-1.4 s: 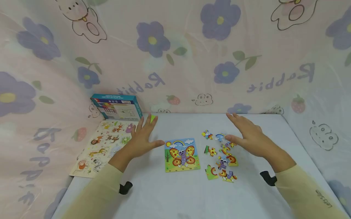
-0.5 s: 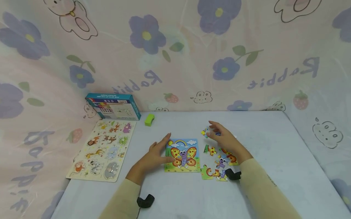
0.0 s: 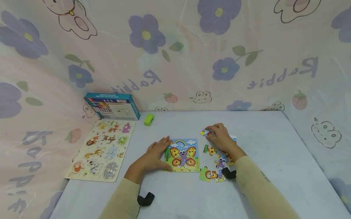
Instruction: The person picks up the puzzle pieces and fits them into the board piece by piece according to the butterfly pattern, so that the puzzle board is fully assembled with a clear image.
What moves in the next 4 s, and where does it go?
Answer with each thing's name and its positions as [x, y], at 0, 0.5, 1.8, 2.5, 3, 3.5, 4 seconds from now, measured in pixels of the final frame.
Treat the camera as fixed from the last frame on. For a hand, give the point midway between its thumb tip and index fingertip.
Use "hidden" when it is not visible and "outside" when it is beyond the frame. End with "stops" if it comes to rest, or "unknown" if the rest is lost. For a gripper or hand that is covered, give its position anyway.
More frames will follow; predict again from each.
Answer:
sun corner puzzle piece: [206, 132] [209, 132] [191, 141] [174, 144] stops
right hand: [208, 133] [210, 133] [193, 139] [185, 148] [180, 156] [172, 156] [177, 146]

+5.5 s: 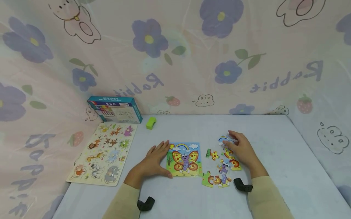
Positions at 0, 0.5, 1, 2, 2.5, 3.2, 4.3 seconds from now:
rainbow puzzle piece: [223, 141] [224, 141] [225, 140] [215, 136] [196, 143] [183, 149] [183, 147]
right hand: [229, 136] [227, 140] [227, 139] [224, 134] [203, 141] [191, 146] [181, 161]

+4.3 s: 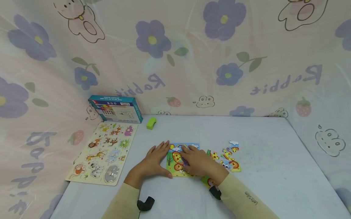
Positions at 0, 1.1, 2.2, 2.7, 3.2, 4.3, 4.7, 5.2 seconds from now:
cloud corner puzzle piece: [234, 144] [234, 144] [234, 144] [234, 144] [237, 145] [222, 142] [209, 145] [196, 146]
right hand: [182, 161] [199, 141] [247, 132] [237, 143] [238, 146] [227, 141] [215, 144] [201, 144]

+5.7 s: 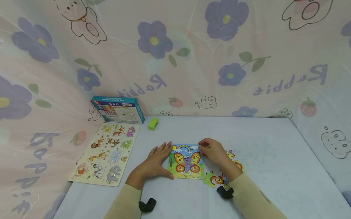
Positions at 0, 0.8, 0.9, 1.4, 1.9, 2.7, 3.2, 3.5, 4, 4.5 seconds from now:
tree and wing puzzle piece: [215, 157] [215, 157] [215, 157] [215, 157] [215, 157] [215, 156] [216, 156] [215, 154] [207, 155] [188, 158]
right hand: [200, 147] [194, 162] [193, 163] [195, 152] [221, 136] [221, 153] [219, 157] [220, 154] [213, 156] [195, 159]

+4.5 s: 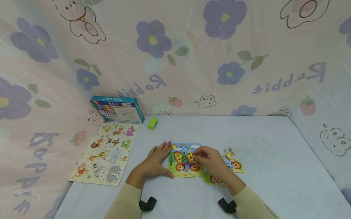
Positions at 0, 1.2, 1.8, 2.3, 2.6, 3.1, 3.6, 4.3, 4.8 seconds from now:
tree and wing puzzle piece: [188, 157] [175, 157] stops
right hand: [195, 158] [179, 163] [178, 169] [177, 167] [183, 159] [213, 143] [243, 134] [235, 146] [230, 155]

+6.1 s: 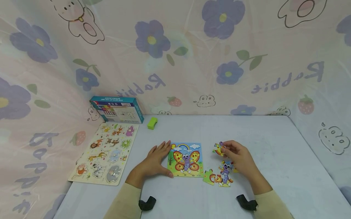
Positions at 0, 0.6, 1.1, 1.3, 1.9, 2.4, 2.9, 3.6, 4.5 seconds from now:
yellow wing puzzle piece: [219, 149] [199, 161] [185, 165] [182, 164] [190, 157] [196, 156] [194, 159] [193, 159] [194, 156]
right hand: [224, 148] [204, 159] [186, 165] [184, 164] [195, 155] [199, 152] [193, 157] [199, 162] [196, 169]

